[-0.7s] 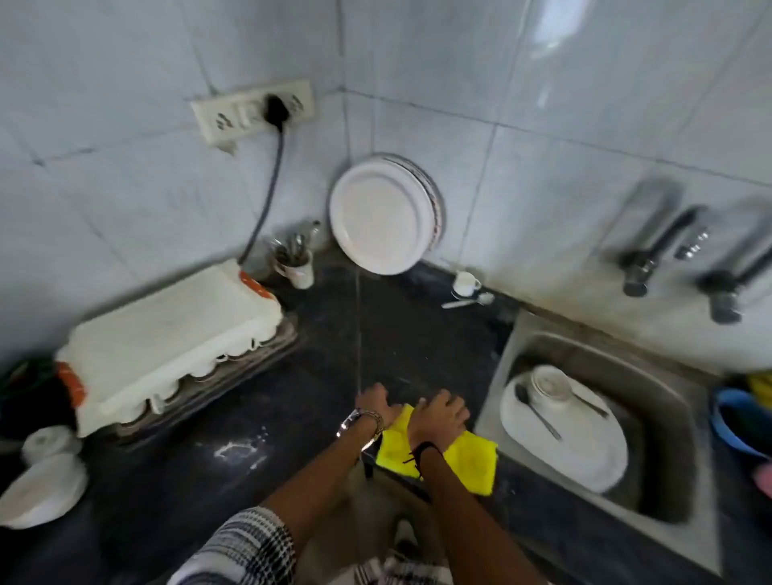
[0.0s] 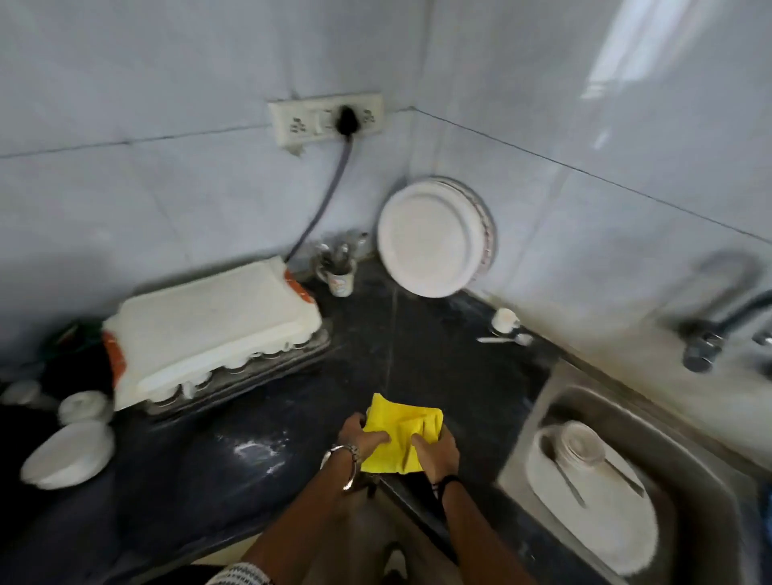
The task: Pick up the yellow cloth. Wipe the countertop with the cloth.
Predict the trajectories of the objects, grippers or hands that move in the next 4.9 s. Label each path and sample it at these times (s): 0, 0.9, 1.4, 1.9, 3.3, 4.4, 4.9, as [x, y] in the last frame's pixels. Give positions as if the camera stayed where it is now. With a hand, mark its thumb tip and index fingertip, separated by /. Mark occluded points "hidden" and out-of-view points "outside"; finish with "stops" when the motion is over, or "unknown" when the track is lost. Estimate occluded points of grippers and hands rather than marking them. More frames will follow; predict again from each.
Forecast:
yellow cloth: [402, 434] [256, 423] [247, 466] [243, 425] [227, 483] [265, 475] [201, 433]
left hand: [387, 438]/[364, 425] [213, 497]/[213, 483] [229, 486]/[201, 463] [212, 479]/[174, 455] [177, 477]/[140, 466] [178, 476]/[149, 464] [186, 476]/[149, 461]
right hand: [405, 438]/[418, 426] [230, 433]/[252, 416] [252, 496]/[247, 470] [232, 452]/[236, 428] [224, 519]/[225, 495] [264, 502]/[270, 479] [188, 460]/[195, 431]

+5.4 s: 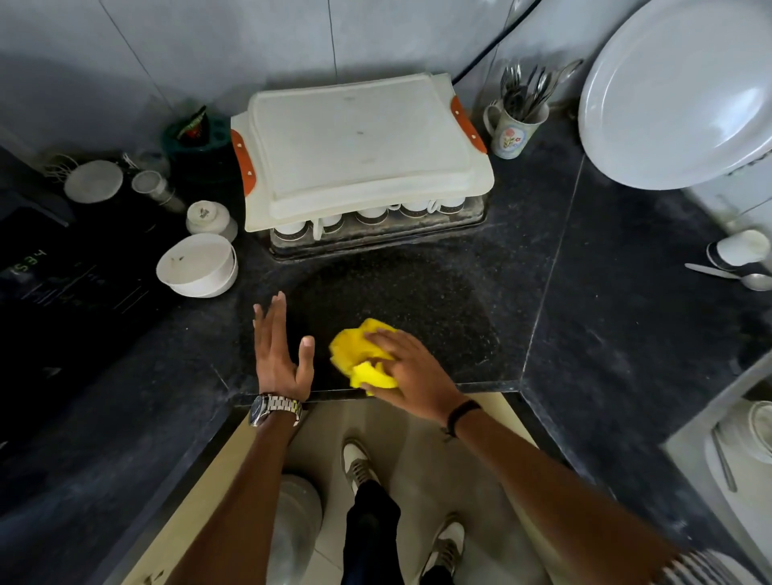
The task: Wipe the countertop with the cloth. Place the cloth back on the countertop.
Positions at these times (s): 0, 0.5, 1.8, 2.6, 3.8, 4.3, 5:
yellow cloth: [364, 353] [424, 258] [304, 299] [409, 262] [346, 279] [342, 300] [611, 337]
left hand: [304, 331]/[280, 301] [317, 329]/[284, 300] [298, 327]/[271, 302] [302, 326]/[279, 301] [301, 323]/[292, 308] [307, 323]/[289, 322] [548, 331]/[548, 304]
right hand: [374, 384]/[381, 365] [402, 271]/[422, 258] [302, 332]/[302, 301] [383, 290]/[399, 274] [330, 310]/[342, 289] [365, 294]/[397, 279] [661, 375]/[695, 348]

